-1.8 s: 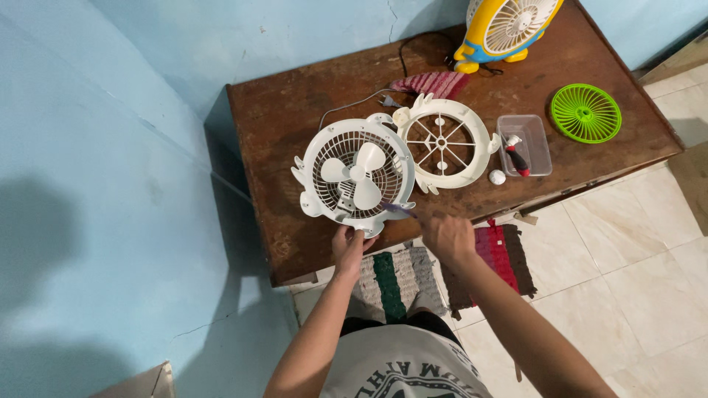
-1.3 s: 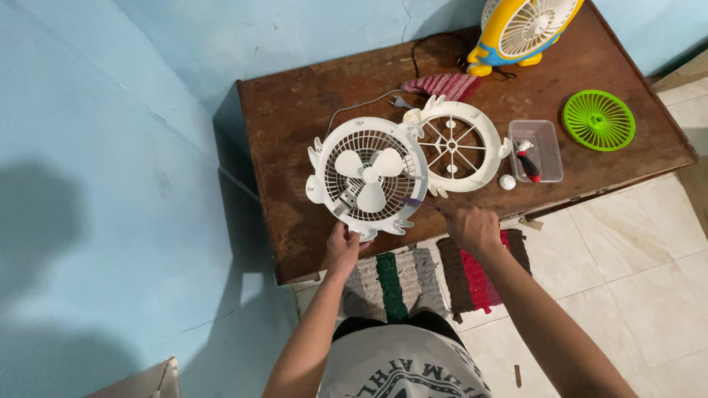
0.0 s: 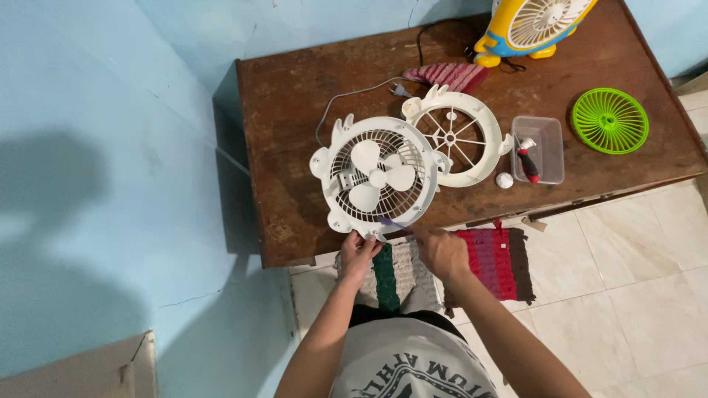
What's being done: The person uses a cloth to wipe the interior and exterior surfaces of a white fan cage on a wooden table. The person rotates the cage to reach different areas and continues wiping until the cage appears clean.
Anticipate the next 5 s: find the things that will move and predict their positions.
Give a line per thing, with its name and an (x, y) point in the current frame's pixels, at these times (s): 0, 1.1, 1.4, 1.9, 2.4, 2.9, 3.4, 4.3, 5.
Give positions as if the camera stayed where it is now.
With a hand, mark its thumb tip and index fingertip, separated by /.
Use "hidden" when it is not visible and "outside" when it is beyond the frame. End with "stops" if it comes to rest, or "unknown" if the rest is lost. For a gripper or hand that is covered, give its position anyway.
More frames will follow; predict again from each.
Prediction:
white fan housing with blades: (377, 177) (384, 177) (378, 172) (380, 171) (384, 177) (383, 179) (385, 180) (390, 183) (379, 178)
purple toothbrush: (399, 227) (436, 227) (412, 234) (431, 217) (417, 225) (430, 220) (428, 230) (421, 234) (433, 224)
left hand: (372, 236)/(372, 229) (374, 237)/(371, 228) (371, 231)/(369, 225) (352, 224)/(351, 216) (345, 219)/(342, 213) (365, 227)/(350, 215) (354, 224)/(342, 214) (370, 232)/(349, 216) (352, 225)/(336, 208)
right hand: (420, 239)/(414, 227) (452, 237)/(456, 241) (434, 251)/(431, 239) (455, 235)/(454, 227) (439, 236)/(442, 239) (448, 228)/(450, 227) (451, 235)/(453, 230) (444, 232)/(446, 221) (453, 223)/(453, 218)

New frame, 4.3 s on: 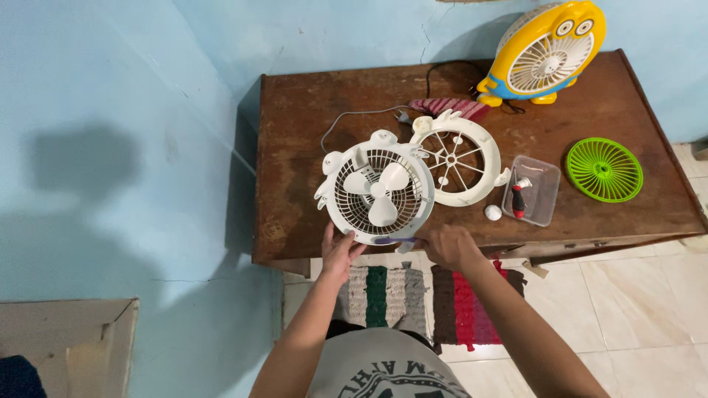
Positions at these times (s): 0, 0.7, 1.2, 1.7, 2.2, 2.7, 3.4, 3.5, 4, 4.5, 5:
white fan housing with blades: (377, 191) (370, 187) (337, 181) (340, 174) (345, 178) (348, 179) stops
purple toothbrush: (398, 241) (409, 231) (376, 233) (371, 235) (379, 236) (379, 237) (375, 236) (384, 233) (380, 235) (387, 238) (394, 230)
left hand: (352, 233)/(337, 217) (338, 226)/(327, 209) (309, 220)/(295, 204) (346, 225)/(347, 220) (348, 230)/(344, 219) (350, 233)/(344, 222) (345, 231)/(342, 221) (345, 233)/(341, 223) stops
right hand: (419, 241)/(423, 232) (426, 232)/(428, 228) (392, 247)/(399, 247) (382, 255)/(386, 251) (392, 251)/(397, 251) (393, 259)/(393, 249) (389, 256)/(391, 256) (402, 249)/(403, 249) (396, 252)/(397, 248) (400, 251)/(399, 246) (404, 243)/(406, 242)

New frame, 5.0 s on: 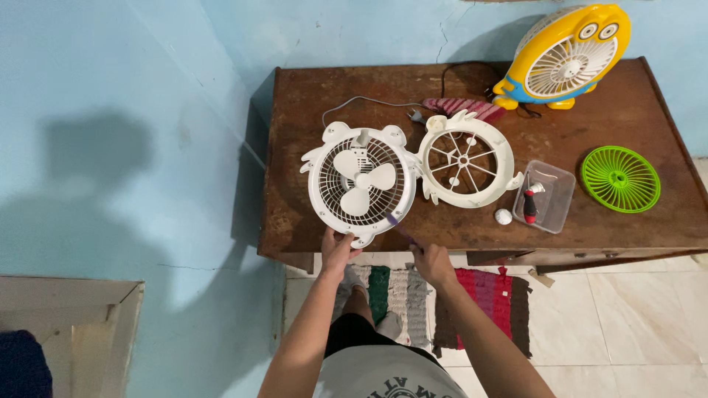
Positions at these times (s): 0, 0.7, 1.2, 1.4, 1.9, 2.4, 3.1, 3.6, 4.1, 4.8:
purple toothbrush: (404, 232) (389, 240) (387, 238) (404, 230) (414, 231) (366, 238) (393, 239) (406, 223) (395, 231) (393, 225)
left hand: (353, 233)/(347, 222) (353, 231)/(344, 220) (354, 232)/(346, 220) (353, 233)/(344, 219) (354, 235)/(346, 222) (352, 234)/(344, 220) (359, 228)/(350, 217) (345, 223)/(338, 214) (342, 228)/(331, 226) (350, 220)/(349, 215)
right hand: (412, 246)/(415, 245) (396, 251)/(396, 244) (398, 252)/(401, 248) (417, 249)/(428, 251) (428, 244)/(434, 248) (379, 249)/(379, 249) (413, 252)/(410, 245) (422, 240)/(427, 234) (410, 257)/(416, 247) (412, 235)/(421, 233)

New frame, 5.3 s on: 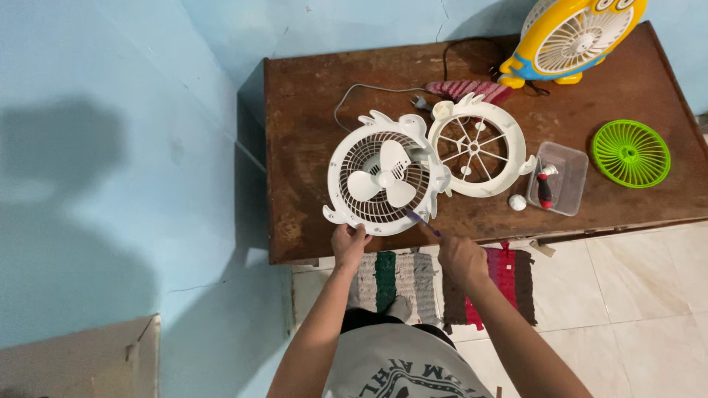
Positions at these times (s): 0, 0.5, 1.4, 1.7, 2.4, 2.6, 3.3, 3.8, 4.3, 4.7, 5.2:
white fan housing with blades: (384, 179) (382, 178) (383, 178) (380, 176) (380, 171) (381, 173) (378, 171) (374, 168) (376, 175) (385, 182) (379, 182)
purple toothbrush: (427, 227) (412, 234) (391, 239) (412, 229) (407, 245) (413, 239) (408, 247) (412, 247) (416, 253) (418, 256) (422, 246)
left hand: (363, 224)/(362, 220) (363, 225)/(351, 208) (349, 215)/(340, 196) (343, 211)/(336, 195) (377, 225)/(372, 213) (382, 226)/(375, 218) (380, 224)/(373, 217) (382, 222)/(376, 216) (391, 227)/(385, 221) (390, 233)/(381, 223) (389, 235)/(379, 226)
right hand: (443, 243)/(448, 248) (424, 253)/(425, 249) (401, 255)/(403, 254) (424, 249)/(427, 247) (409, 263)/(412, 259) (415, 258)/(417, 256) (409, 272)/(409, 272) (413, 270)/(413, 266) (424, 274)/(425, 271) (425, 273)/(427, 272) (428, 263)/(429, 261)

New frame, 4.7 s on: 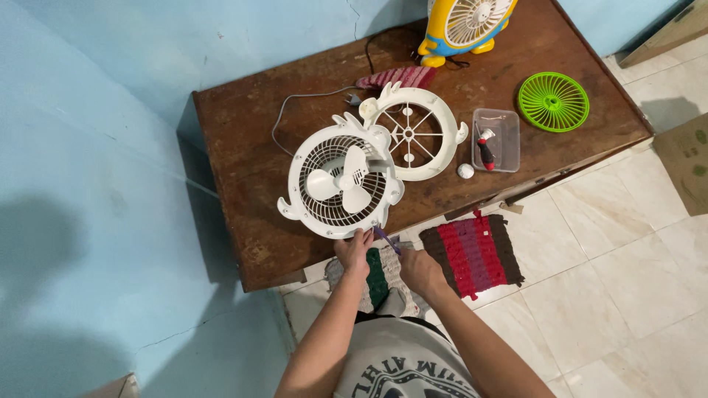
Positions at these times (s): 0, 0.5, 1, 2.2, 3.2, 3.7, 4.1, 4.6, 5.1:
white fan housing with blades: (344, 181) (339, 183) (337, 181) (302, 181) (296, 177) (296, 176) (292, 170) (283, 177) (271, 165)
purple toothbrush: (393, 244) (392, 234) (399, 207) (361, 209) (350, 206) (383, 183) (372, 184) (379, 168) (362, 198)
left hand: (361, 229)/(351, 222) (360, 231)/(350, 226) (348, 232)/(336, 227) (314, 233)/(308, 225) (314, 230)/(315, 222) (330, 222)/(337, 217) (320, 208)/(325, 203) (294, 223)/(299, 217) (275, 214)/(277, 208)
right hand: (402, 258)/(404, 257) (402, 248)/(403, 246) (413, 223)/(417, 227) (378, 224)/(386, 220) (370, 225)/(379, 223) (382, 207)/(389, 201) (382, 201)/(388, 194) (387, 184)/(392, 179) (374, 207)/(372, 201)

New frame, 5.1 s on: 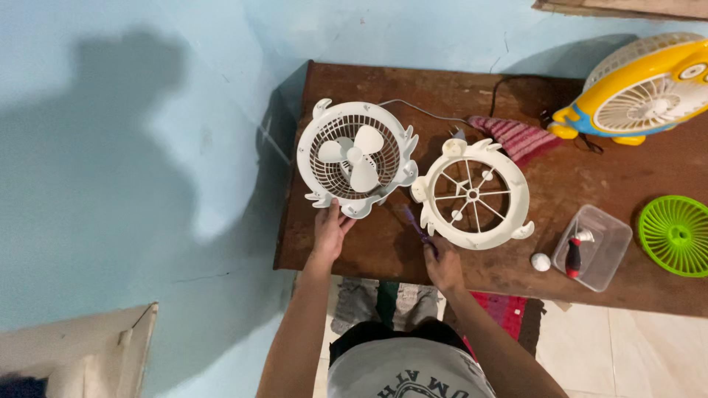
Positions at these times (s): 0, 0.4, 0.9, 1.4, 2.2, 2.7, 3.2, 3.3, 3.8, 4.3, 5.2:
white spoked fan cage: (472, 195) (472, 195) (485, 204) (502, 202) (507, 208) (507, 197) (507, 197) (507, 197) (507, 197) (493, 199) (501, 203)
pink striped cloth: (517, 137) (517, 137) (517, 137) (517, 137) (517, 137) (517, 137) (516, 142) (519, 142) (540, 166) (522, 198) (532, 190)
left hand: (333, 200)/(338, 194) (345, 233)/(355, 234) (415, 245)/(419, 245) (473, 243)/(475, 243) (545, 251)/(549, 244) (523, 155)/(530, 144) (500, 136)/(511, 127) (505, 136)/(512, 127) (519, 164)/(522, 155) (484, 209)/(491, 186) (490, 215)/(490, 189)
right hand: (427, 244)/(428, 237) (422, 253)/(423, 245) (487, 253)/(482, 254) (527, 252)/(520, 251) (603, 262)/(605, 254) (570, 180)/(573, 168) (529, 154)/(535, 137) (531, 152)/(535, 139) (544, 171)/(552, 149) (508, 212)/(503, 196) (537, 199)/(540, 180)

